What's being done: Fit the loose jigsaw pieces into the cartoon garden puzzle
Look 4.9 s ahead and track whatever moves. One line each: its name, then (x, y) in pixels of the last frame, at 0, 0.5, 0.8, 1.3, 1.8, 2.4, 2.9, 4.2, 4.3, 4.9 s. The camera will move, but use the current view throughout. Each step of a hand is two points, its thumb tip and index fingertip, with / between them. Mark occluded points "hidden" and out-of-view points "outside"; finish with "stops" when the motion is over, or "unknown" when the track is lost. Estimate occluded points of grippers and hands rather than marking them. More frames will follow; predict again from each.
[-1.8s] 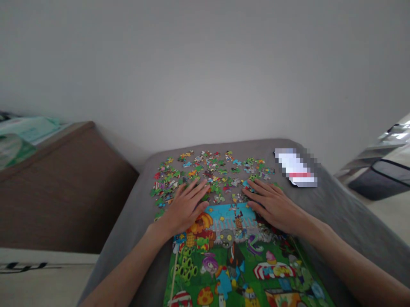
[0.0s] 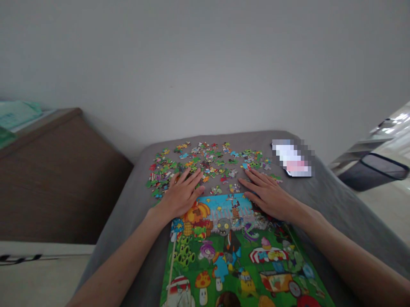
left hand: (204, 187)/(205, 174) (171, 185)/(170, 170) (175, 189)/(174, 170) (183, 189)/(188, 178) (197, 201)/(204, 190) (159, 180)/(162, 173) (159, 185)/(159, 172) (156, 175)/(165, 168) (158, 175)/(164, 169) (158, 171)/(160, 173)

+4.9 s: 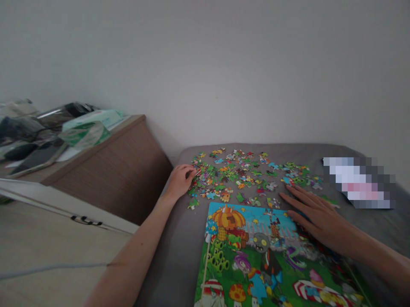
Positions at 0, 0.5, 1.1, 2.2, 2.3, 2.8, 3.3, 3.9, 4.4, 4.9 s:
grey and green jigsaw piece: hidden hidden hidden (210, 179) (211, 179) (246, 235) (243, 240) (241, 246) (242, 252) (242, 254)
left hand: (196, 171)/(196, 172) (197, 174)/(200, 169) (212, 195)/(217, 184) (213, 182)/(214, 176) (212, 180)/(213, 178) (247, 235)/(245, 235) (246, 242)/(242, 247) (244, 248)/(237, 246) (251, 266)/(232, 235) (248, 267)/(231, 232)

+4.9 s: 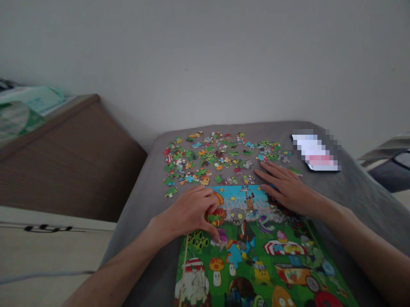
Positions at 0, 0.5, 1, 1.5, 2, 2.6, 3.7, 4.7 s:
left hand: (225, 243)/(209, 215) (223, 232)/(206, 211) (216, 212)/(203, 198) (204, 193)/(197, 187) (164, 163)/(165, 160) (179, 175)/(178, 171) (180, 166)/(181, 163) (176, 161)/(176, 155)

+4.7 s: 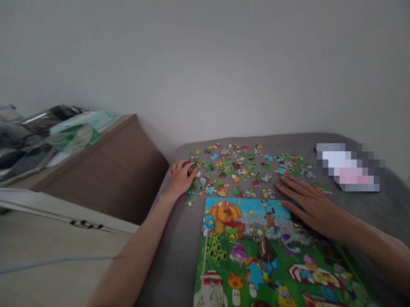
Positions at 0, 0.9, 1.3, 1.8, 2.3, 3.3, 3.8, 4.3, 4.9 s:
light blue jigsaw piece: (215, 156) (215, 156) (215, 156) (215, 156) (215, 156) (215, 156) (219, 156) (224, 156) (266, 192)
red jigsaw piece: hidden (187, 162) (191, 165) (193, 172) (196, 174) (189, 172) hidden hidden (192, 172)
left hand: (195, 170)/(196, 164) (194, 160)/(192, 155) (197, 165)/(192, 156) (200, 172)/(201, 170) (204, 174)/(207, 167) (197, 171)/(200, 171) (210, 157)/(212, 152) (223, 154)/(225, 155) (283, 203)/(272, 183)
right hand: (284, 202)/(274, 186) (283, 202)/(273, 187) (282, 203)/(273, 186) (282, 204)/(273, 187) (283, 204)/(273, 187) (282, 203)/(273, 187) (282, 201)/(274, 186) (292, 188)/(279, 179) (271, 207)/(260, 190)

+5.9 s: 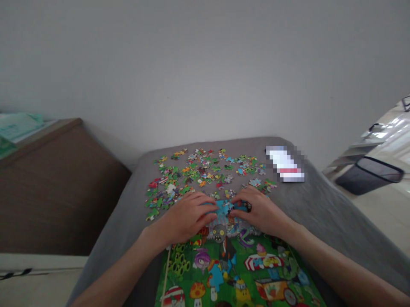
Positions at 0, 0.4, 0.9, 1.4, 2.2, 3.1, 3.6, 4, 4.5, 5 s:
left hand: (216, 217)/(219, 213) (220, 232)/(222, 218) (221, 229)/(223, 213) (221, 231)/(222, 214) (218, 228)/(221, 215) (209, 219)/(216, 200) (207, 217)/(212, 199) (206, 218)/(210, 197) stops
right hand: (232, 212)/(231, 207) (231, 209)/(230, 204) (230, 215)/(230, 210) (234, 205)/(227, 204) (240, 212)/(224, 212) (238, 213)/(225, 211) (248, 188)/(238, 180) (245, 181)/(239, 168) (243, 181)/(238, 169) (247, 178)/(239, 173)

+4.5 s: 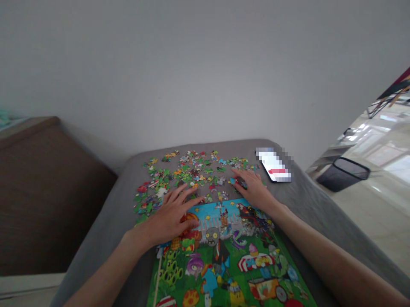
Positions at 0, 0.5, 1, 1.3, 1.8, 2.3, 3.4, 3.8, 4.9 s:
sky blue jigsaw edge piece: (233, 181) (238, 180) (253, 193) (254, 200) (253, 199) (255, 198) (255, 200) (253, 200) (251, 201)
right hand: (235, 183)/(230, 171) (240, 180)/(231, 175) (254, 192)/(247, 193) (254, 201)/(251, 203) (251, 201)/(250, 198) (250, 206)/(253, 197) (254, 203)/(259, 202) (248, 207)/(257, 204) (247, 191)/(247, 194)

